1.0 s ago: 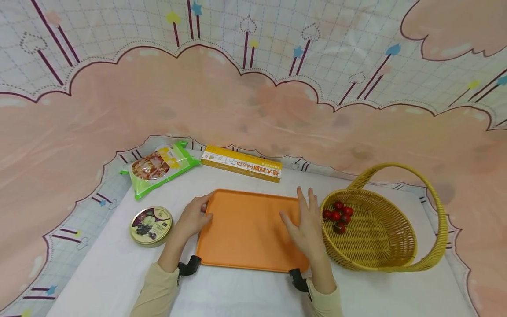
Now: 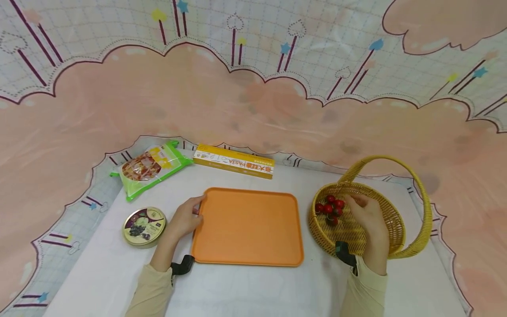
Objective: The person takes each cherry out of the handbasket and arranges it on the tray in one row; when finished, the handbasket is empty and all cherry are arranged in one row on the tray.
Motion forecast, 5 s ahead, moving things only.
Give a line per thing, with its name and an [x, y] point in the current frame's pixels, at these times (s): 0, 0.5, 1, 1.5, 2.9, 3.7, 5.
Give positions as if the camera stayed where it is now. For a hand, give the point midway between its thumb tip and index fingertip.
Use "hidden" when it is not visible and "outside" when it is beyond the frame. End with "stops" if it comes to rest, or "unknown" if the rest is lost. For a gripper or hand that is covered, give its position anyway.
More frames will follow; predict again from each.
red cherry: [340, 204] [340, 204] [339, 204] [346, 197] [260, 190] [221, 204] [221, 205]
right hand: [343, 196] [343, 193] [333, 203] [342, 194] [254, 188] [212, 204] [284, 177]

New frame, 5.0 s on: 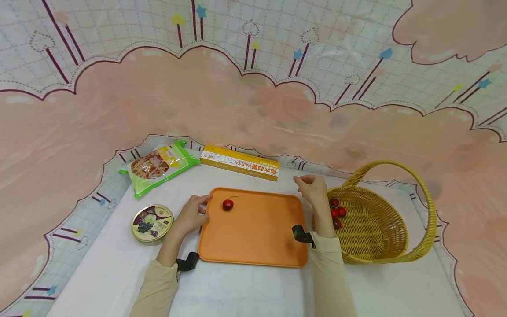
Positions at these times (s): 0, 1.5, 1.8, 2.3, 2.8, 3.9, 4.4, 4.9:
red cherry: [341, 212] [341, 212] [342, 210] [345, 210] [343, 199] [297, 182] [264, 191] [246, 200]
right hand: [290, 179] [339, 211] [338, 211] [338, 211] [336, 195] [293, 178] [260, 188] [242, 197]

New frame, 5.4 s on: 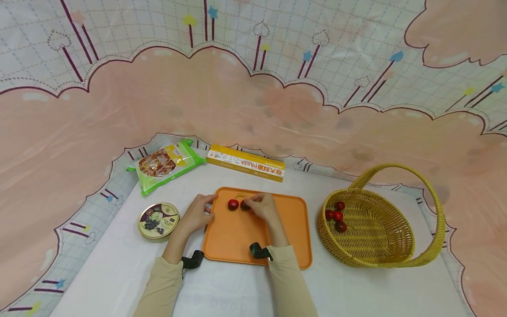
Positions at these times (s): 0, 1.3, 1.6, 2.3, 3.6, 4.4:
red cherry: [337, 216] [337, 216] [337, 216] [338, 216] [345, 195] [290, 193]
right hand: [242, 202] [336, 188] unknown

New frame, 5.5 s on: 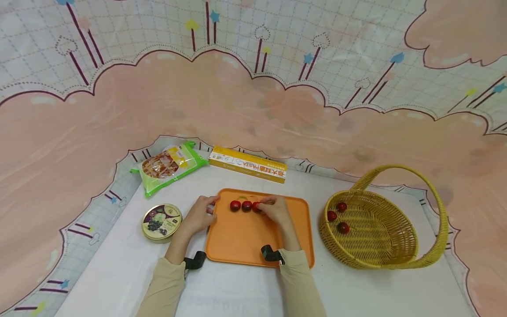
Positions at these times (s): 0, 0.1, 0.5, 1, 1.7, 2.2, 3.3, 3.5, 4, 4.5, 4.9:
red cherry: [332, 216] [332, 216] [332, 216] [332, 216] [332, 216] [332, 216] [332, 216] [332, 216] [340, 212] [340, 200] [319, 191]
right hand: [254, 204] [253, 204] [255, 203] [267, 200] [290, 189] [324, 180] [327, 213] [325, 215] [333, 208] [332, 195] [314, 188]

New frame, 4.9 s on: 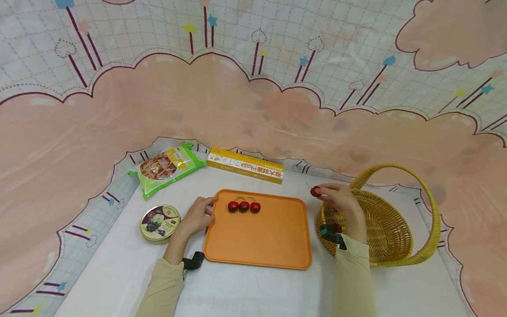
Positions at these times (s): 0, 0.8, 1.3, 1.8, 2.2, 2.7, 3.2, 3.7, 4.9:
red cherry: [315, 191] [267, 207] stops
red cherry: [336, 229] [336, 229] [336, 229] [336, 229] [336, 229] [334, 226] [334, 222] [334, 201] [274, 208]
right hand: [310, 188] [263, 204] [261, 206] [297, 194] [336, 209] [332, 227] [329, 221] [327, 200] [273, 204]

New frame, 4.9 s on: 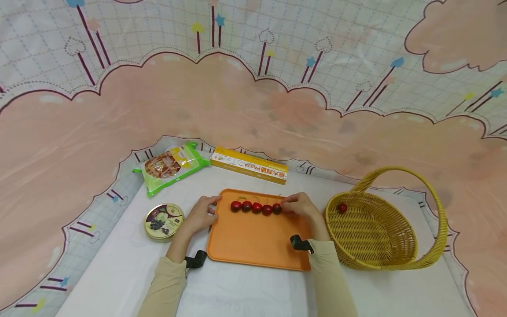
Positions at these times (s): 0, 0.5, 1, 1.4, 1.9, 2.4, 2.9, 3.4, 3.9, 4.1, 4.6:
red cherry: [342, 208] [342, 208] [342, 208] [342, 208] [342, 209] [344, 212] [355, 200] [326, 190] [295, 198] [292, 205] [289, 209]
right hand: [277, 204] [299, 189] [330, 186] [342, 195] [340, 206] [337, 208] [348, 194] [322, 184] [291, 193] [288, 200] [286, 204]

